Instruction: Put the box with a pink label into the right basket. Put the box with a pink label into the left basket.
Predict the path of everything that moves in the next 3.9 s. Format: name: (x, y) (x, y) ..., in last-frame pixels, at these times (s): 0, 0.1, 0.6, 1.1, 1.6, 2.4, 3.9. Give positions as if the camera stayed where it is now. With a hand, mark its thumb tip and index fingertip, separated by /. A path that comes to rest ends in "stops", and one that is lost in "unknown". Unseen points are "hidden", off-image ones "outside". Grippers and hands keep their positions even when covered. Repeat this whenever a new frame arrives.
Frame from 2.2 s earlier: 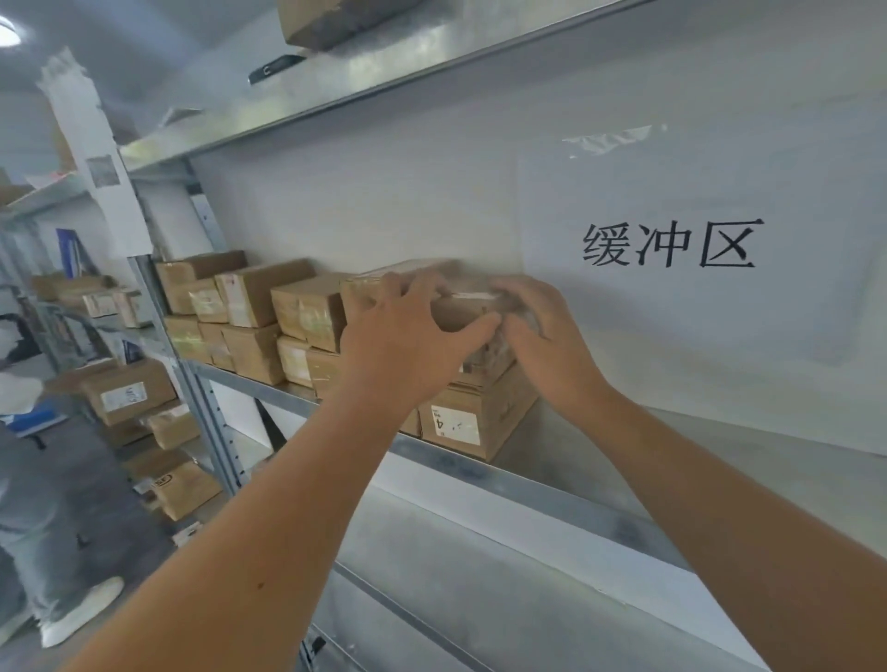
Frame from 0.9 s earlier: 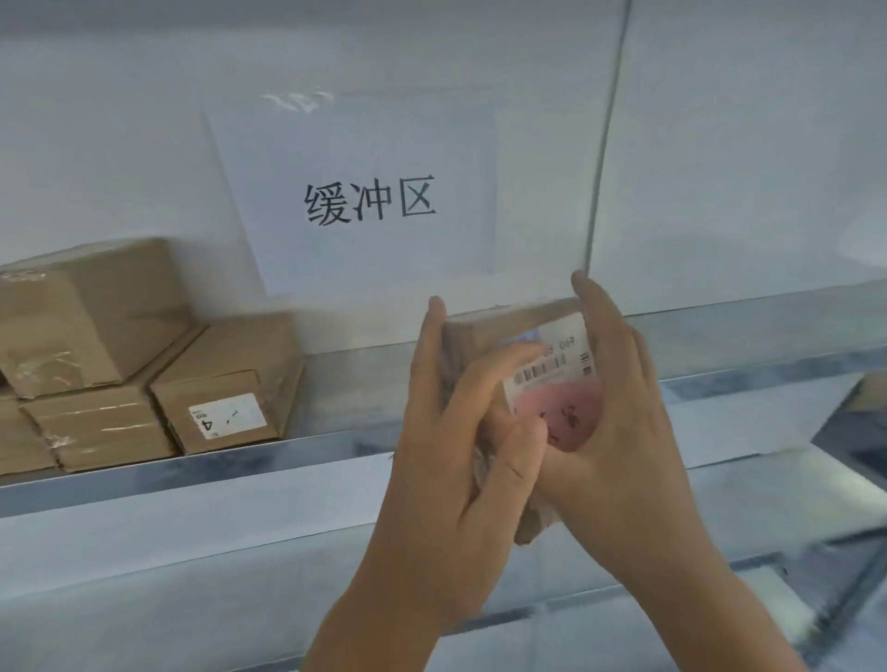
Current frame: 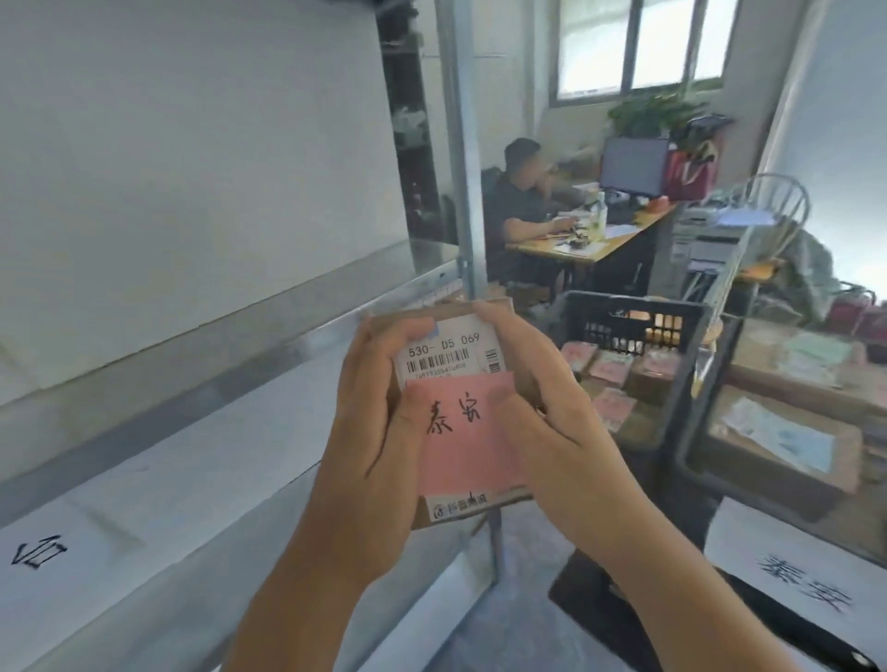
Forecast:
taped cardboard box with pink label: (455, 416) (520, 392) (694, 335) outside outside outside hidden
left hand: (416, 383)/(437, 330) (478, 366)/(502, 318) (669, 319)/(704, 298) outside (858, 402)/(875, 375) (819, 414)/(842, 385) (179, 486)/(138, 440)
right hand: (503, 386)/(475, 310) (554, 372)/(535, 302) (691, 344)/(718, 282) (851, 393)/outside outside (875, 439)/outside (204, 457)/(199, 405)

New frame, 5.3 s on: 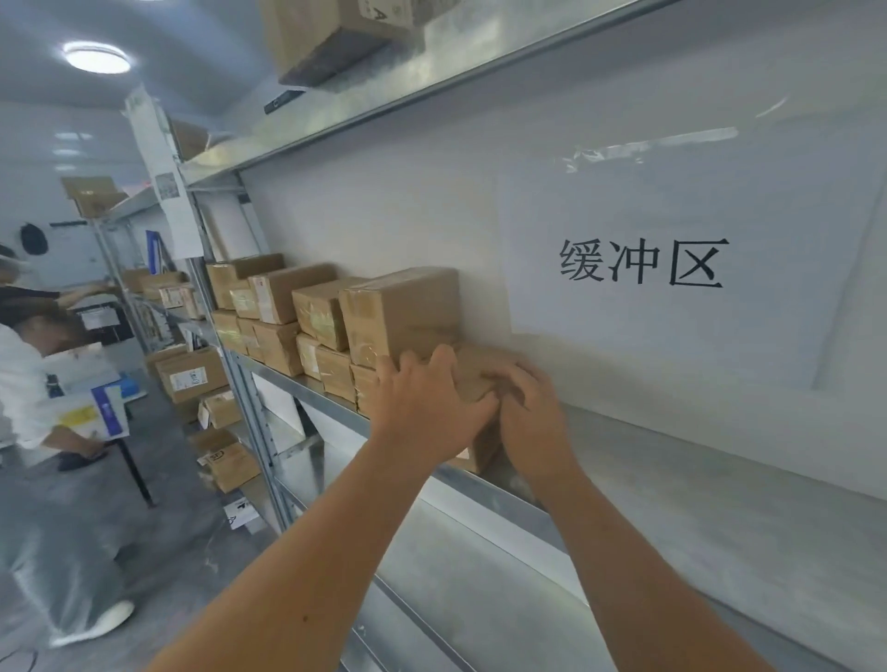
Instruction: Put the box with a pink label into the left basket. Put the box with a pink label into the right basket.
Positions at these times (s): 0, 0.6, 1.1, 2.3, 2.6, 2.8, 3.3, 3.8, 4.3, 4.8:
small cardboard box with pink label: (478, 405) (426, 421) (515, 564) hidden hidden hidden hidden hidden hidden hidden
left hand: (497, 390)/(453, 381) (433, 449)/(436, 375) (506, 513)/(542, 457) unknown
right hand: (500, 396)/(479, 372) (432, 417)/(519, 343) outside/(566, 485) unknown

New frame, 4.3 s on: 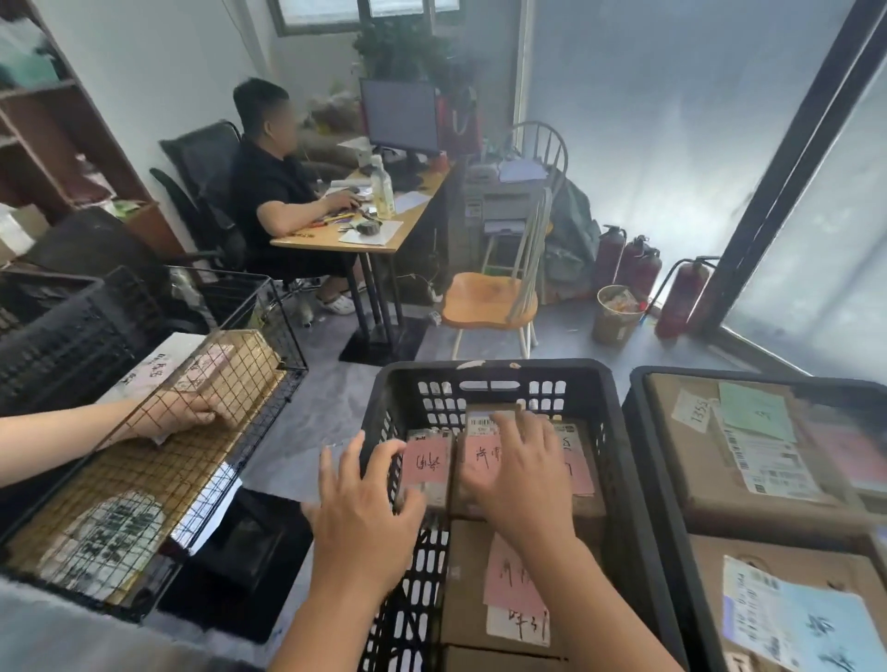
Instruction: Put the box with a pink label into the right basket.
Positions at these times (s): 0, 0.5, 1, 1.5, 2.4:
small cardboard box with pink label: (491, 446) (509, 465) stops
left hand: (417, 482)/(401, 440) (529, 517)/(510, 451) outside unknown
right hand: (459, 458)/(494, 410) (546, 524)/(542, 417) outside unknown

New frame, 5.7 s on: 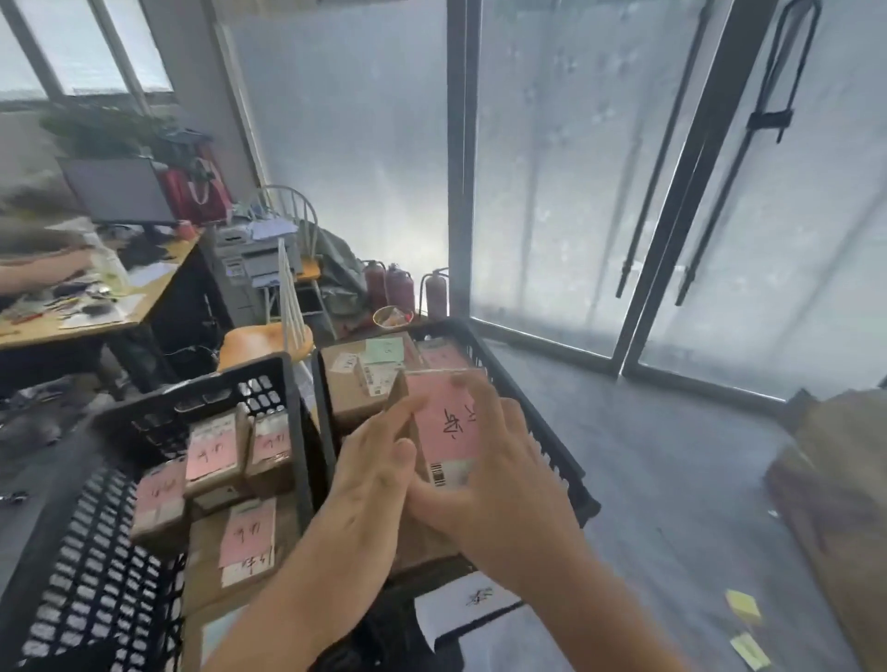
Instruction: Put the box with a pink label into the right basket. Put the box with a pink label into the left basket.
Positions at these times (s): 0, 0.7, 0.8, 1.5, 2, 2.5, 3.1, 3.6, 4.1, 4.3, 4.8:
cardboard box with pink label: (443, 427) (512, 448) (509, 458) (513, 473) stops
left hand: (419, 437)/(432, 392) (445, 447)/(453, 424) (446, 450)/(454, 428) (438, 391)/(445, 367) (264, 463)/(257, 414) unknown
right hand: (388, 470)/(443, 374) (493, 481)/(509, 438) (487, 488)/(505, 443) (453, 418)/(453, 365) (316, 464)/(274, 397) unknown

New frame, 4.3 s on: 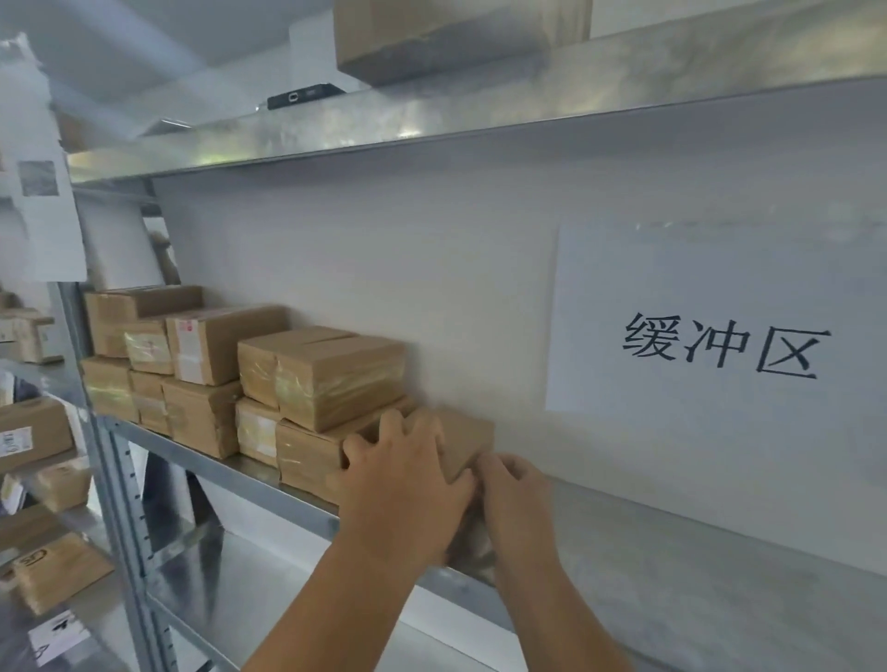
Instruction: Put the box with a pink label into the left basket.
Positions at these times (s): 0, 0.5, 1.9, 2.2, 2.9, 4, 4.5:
flat cardboard box with pink label: (450, 454) (471, 468) hidden hidden hidden hidden hidden
left hand: (481, 460)/(442, 448) (428, 487)/(419, 407) unknown
right hand: (480, 472)/(465, 472) (456, 458)/(504, 404) unknown

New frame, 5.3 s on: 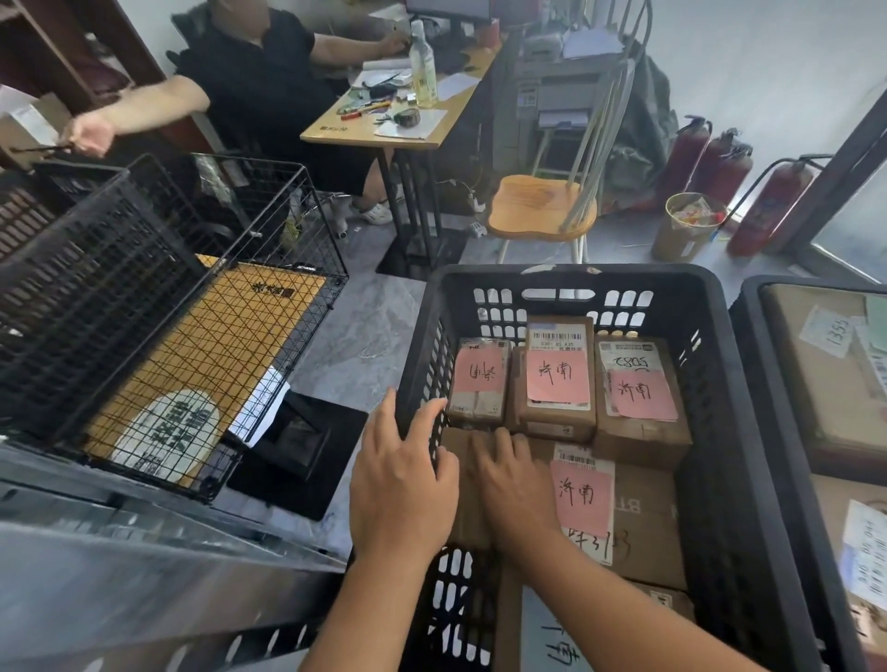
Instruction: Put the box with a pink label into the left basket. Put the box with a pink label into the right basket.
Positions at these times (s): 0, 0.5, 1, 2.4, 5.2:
left hand: (442, 444)/(439, 394) (467, 454)/(456, 397) (608, 463)/(578, 374) unknown
right hand: (489, 505)/(486, 454) (495, 471)/(501, 420) (659, 490)/(654, 381) unknown

